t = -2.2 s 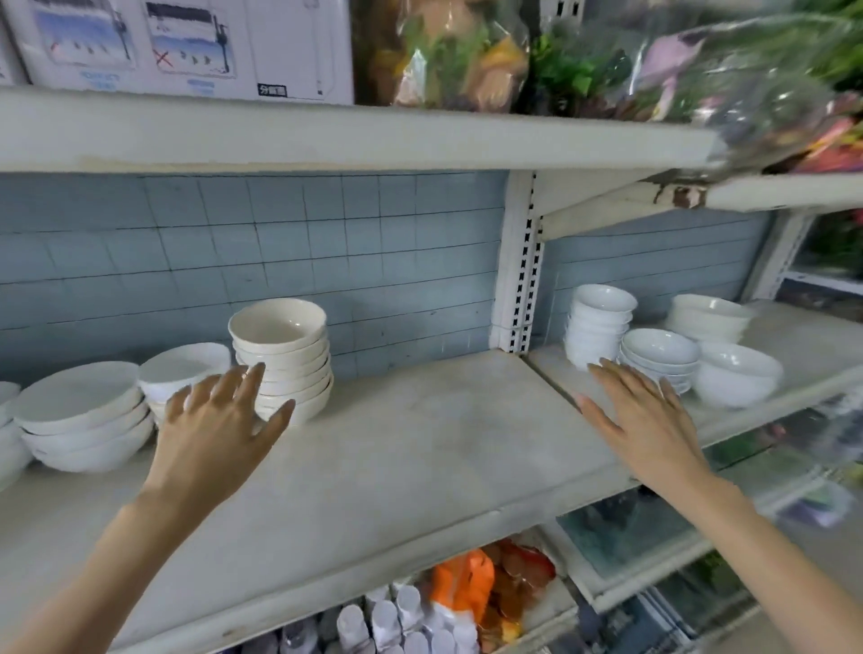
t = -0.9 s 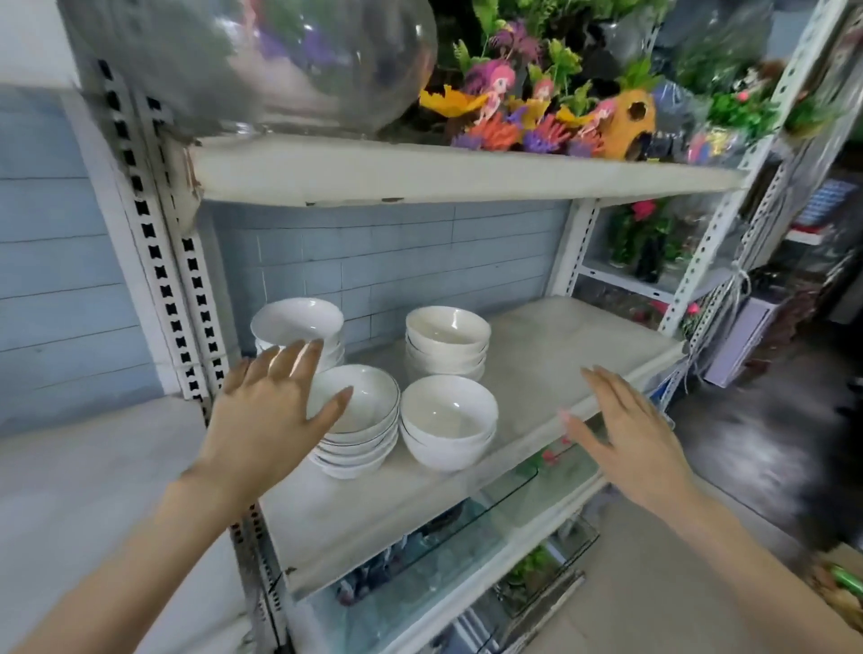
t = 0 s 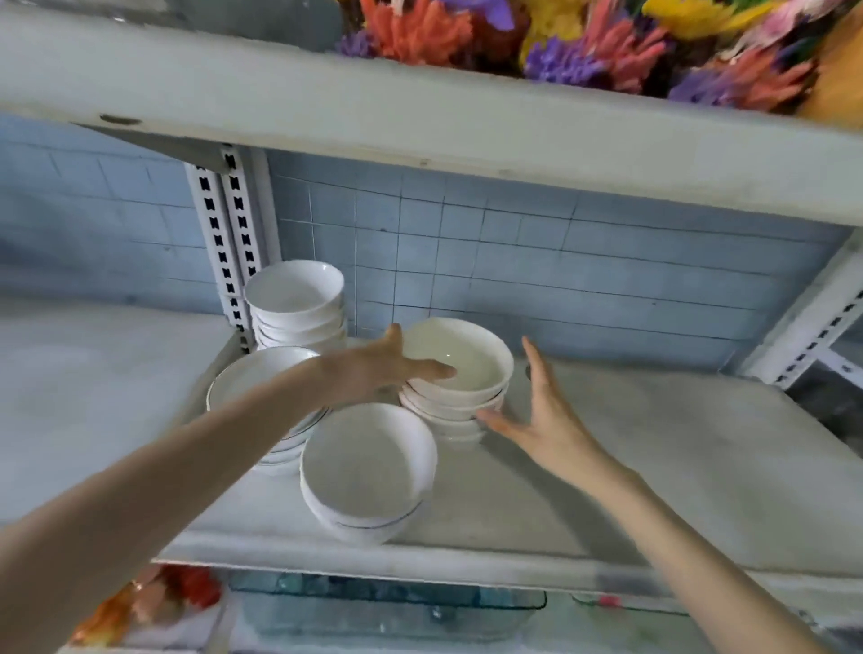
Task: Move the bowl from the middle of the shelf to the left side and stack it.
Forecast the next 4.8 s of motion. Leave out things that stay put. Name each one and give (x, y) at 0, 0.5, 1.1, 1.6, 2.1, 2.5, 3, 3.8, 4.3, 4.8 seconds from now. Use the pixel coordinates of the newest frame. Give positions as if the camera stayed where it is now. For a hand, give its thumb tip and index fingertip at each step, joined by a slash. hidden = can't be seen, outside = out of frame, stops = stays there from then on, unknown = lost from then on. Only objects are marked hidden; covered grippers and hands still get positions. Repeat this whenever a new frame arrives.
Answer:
stack of four cream bowls: (456, 379) (471, 379) (578, 396) (571, 395) (569, 394) (600, 396) (616, 415) outside outside outside
left hand: (459, 374)/(411, 339) (433, 365)/(446, 343) (580, 432)/(546, 355) (582, 459)/(521, 365) (574, 474)/(516, 372) (608, 474)/(543, 367) (602, 506)/(545, 383) outside/(182, 578) outside outside
right hand: (473, 412)/(523, 334) (483, 409)/(502, 351) (616, 418)/(605, 364) (590, 461)/(593, 371) (596, 471)/(585, 379) (633, 474)/(613, 374) (672, 519)/(637, 385) outside/(402, 561) outside outside

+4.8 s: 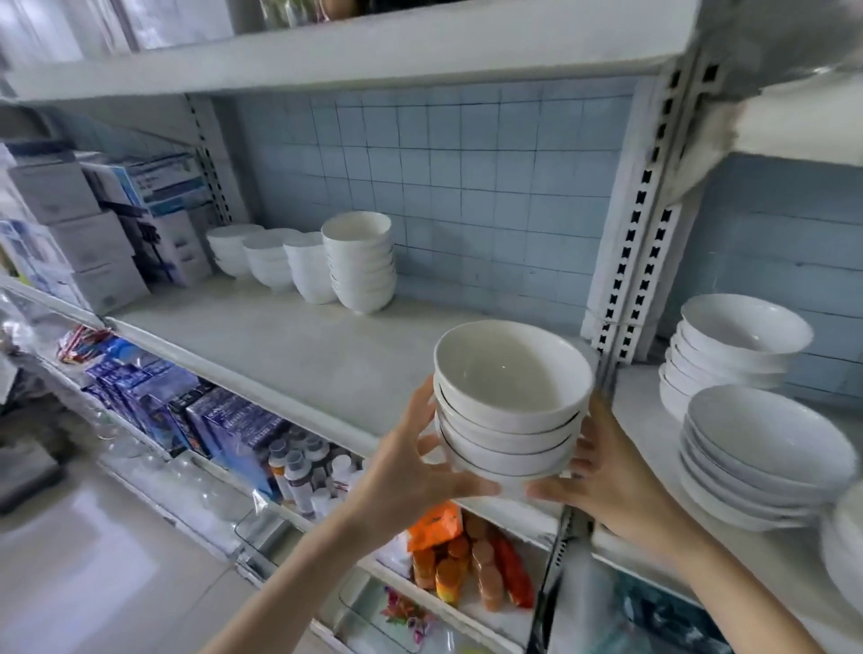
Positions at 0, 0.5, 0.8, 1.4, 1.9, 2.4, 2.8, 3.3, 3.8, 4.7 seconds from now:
stack of four cream bowls: (510, 402) (460, 355) (422, 343) (405, 323) (425, 301) (426, 286) stops
left hand: (501, 495)/(464, 368) (429, 407)/(419, 321) (378, 383)/(387, 308) (355, 347)/(375, 285) (382, 309)/(384, 273) (392, 299)/(391, 266) (381, 299)/(386, 271) (335, 310)/(348, 300) (337, 322)/(349, 310) (603, 595)/(599, 542)
right hand: (534, 508)/(553, 380) (437, 408)/(482, 328) (369, 380)/(434, 325) (350, 343)/(413, 305) (391, 334)/(427, 290) (392, 309)/(411, 271) (395, 312)/(421, 272) (405, 310)/(474, 310) (446, 417)/(563, 412) outside

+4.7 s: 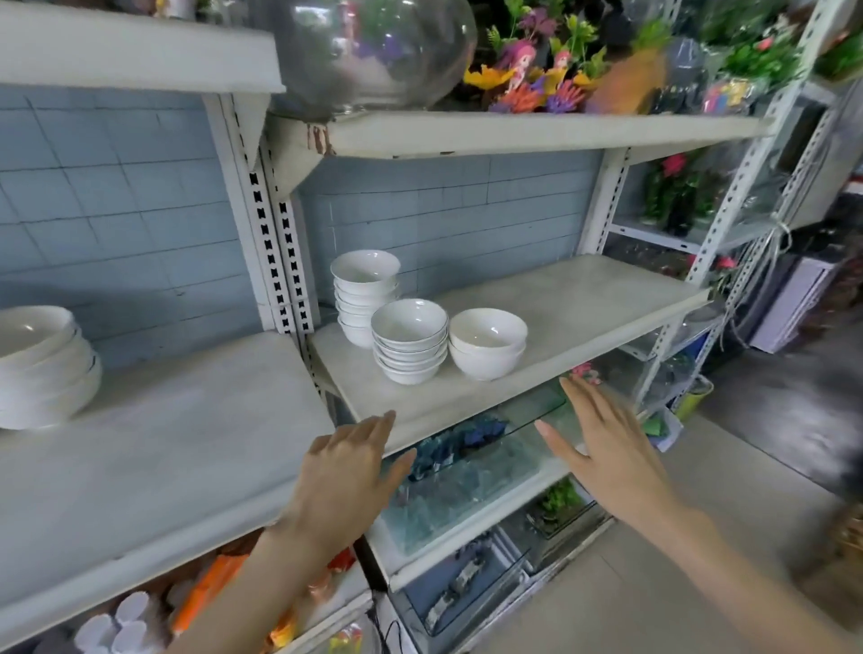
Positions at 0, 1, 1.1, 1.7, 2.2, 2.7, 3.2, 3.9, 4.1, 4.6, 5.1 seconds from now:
stack of two white bowls: (487, 344) (487, 342) (490, 339) (499, 324) (502, 317) (509, 295) (408, 340) (146, 402) (81, 356) outside (11, 308)
left hand: (407, 455)/(383, 439) (496, 369)/(458, 325) (503, 367)/(462, 325) (522, 347)/(482, 318) (532, 345)/(481, 313) (553, 314)/(496, 282) (466, 367)/(378, 321) (166, 460)/(52, 415) (92, 400)/outside outside outside
right hand: (541, 422)/(562, 372) (504, 359)/(500, 309) (509, 356)/(501, 308) (527, 345)/(507, 297) (555, 332)/(519, 284) (583, 296)/(520, 266) (482, 350)/(422, 296) (182, 441)/(165, 355) (93, 385)/(103, 313) outside/(7, 257) outside/(22, 270)

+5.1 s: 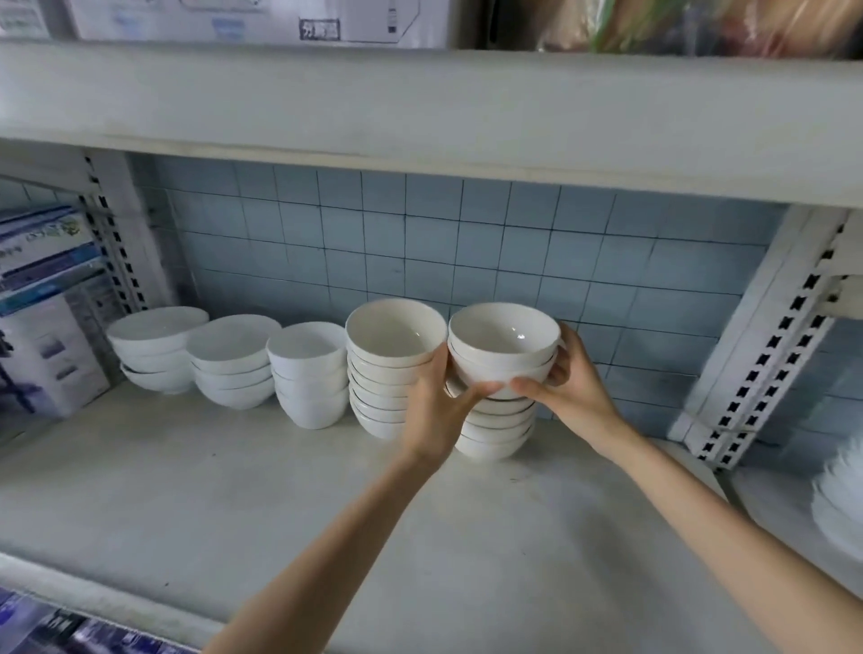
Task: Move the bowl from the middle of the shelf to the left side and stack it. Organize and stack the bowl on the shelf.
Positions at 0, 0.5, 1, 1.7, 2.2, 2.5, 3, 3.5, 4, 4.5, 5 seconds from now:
left hand: (499, 381)/(473, 352) (498, 387)/(466, 337) (465, 407)/(458, 372) (347, 462)/(340, 426) (431, 535)/(399, 470) outside/(570, 570) outside/(819, 598) outside outside outside outside
right hand: (510, 387)/(537, 323) (504, 399)/(529, 341) (503, 396)/(528, 344) (569, 488)/(607, 438) outside/(859, 568) outside outside outside outside outside outside

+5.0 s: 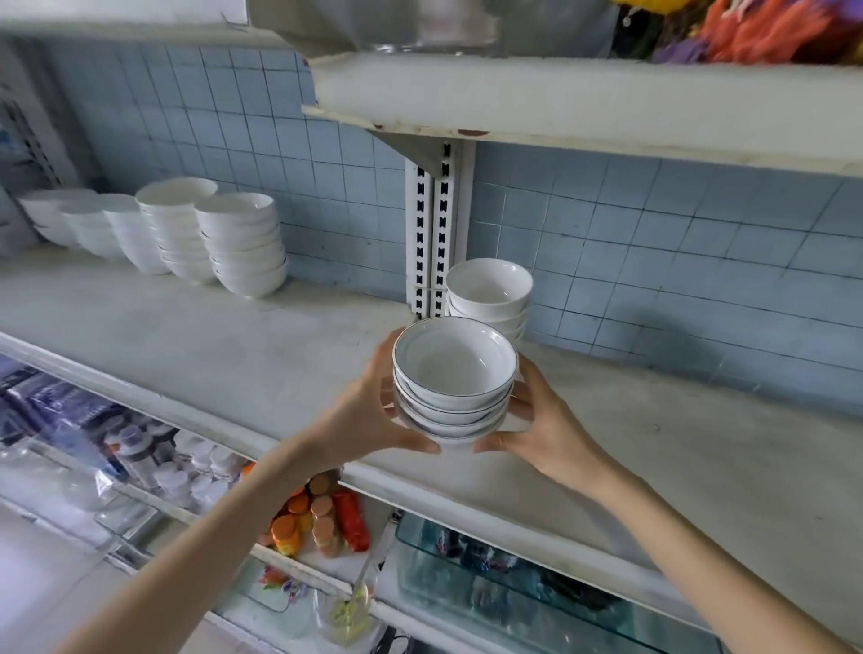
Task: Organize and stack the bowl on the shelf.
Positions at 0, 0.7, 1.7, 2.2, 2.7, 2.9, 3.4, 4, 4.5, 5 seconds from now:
stack of dark-rimmed small bowls: (453, 382) (315, 351) (90, 296) (45, 269) outside outside outside outside outside outside
left hand: (429, 452)/(416, 332) (290, 420)/(285, 312) (82, 355)/(82, 277) (47, 321)/(41, 256) outside outside outside outside outside outside
right hand: (470, 448)/(495, 343) (328, 414)/(364, 319) (98, 343)/(140, 271) (60, 309)/(94, 247) outside/(13, 237) outside/(1, 237) outside/(16, 231) outside/(11, 221) outside/(37, 226) outside/(52, 258)

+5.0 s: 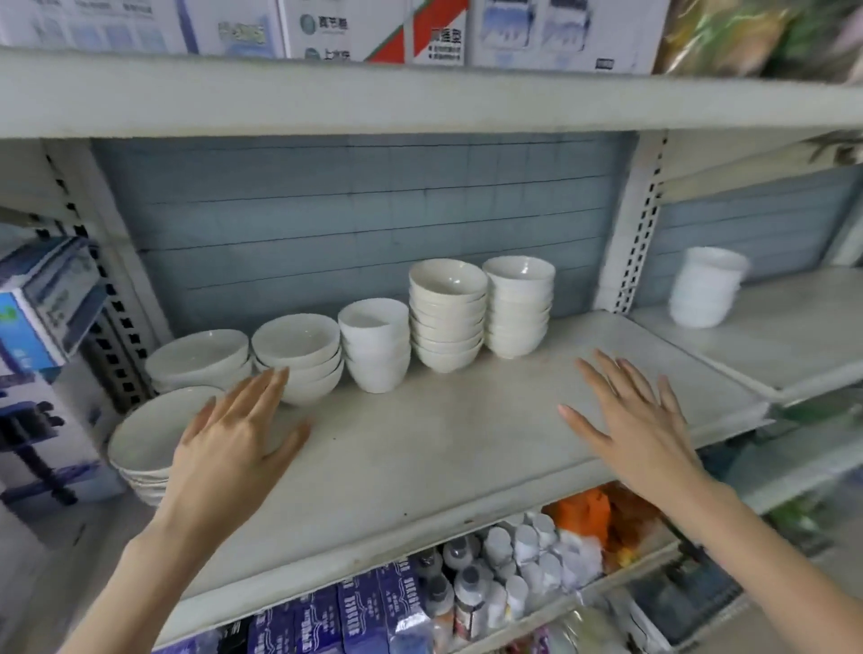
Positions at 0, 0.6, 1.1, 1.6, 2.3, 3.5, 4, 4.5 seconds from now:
tall stack of small white bowls: (707, 287) (707, 287) (707, 287) (707, 287) (707, 287) (695, 285) (701, 285) (746, 275)
left hand: (309, 419)/(279, 377) (553, 380)/(520, 345) (705, 378)/(664, 345) (700, 307)/(668, 281) (722, 302)/(676, 277) (711, 323)/(673, 286) (716, 322)/(676, 288) (775, 312)/(715, 281)
right hand: (570, 405)/(578, 354) outside outside outside (781, 304)/(776, 279) (726, 312)/(693, 278) (728, 314)/(702, 279) (781, 307)/(741, 271)

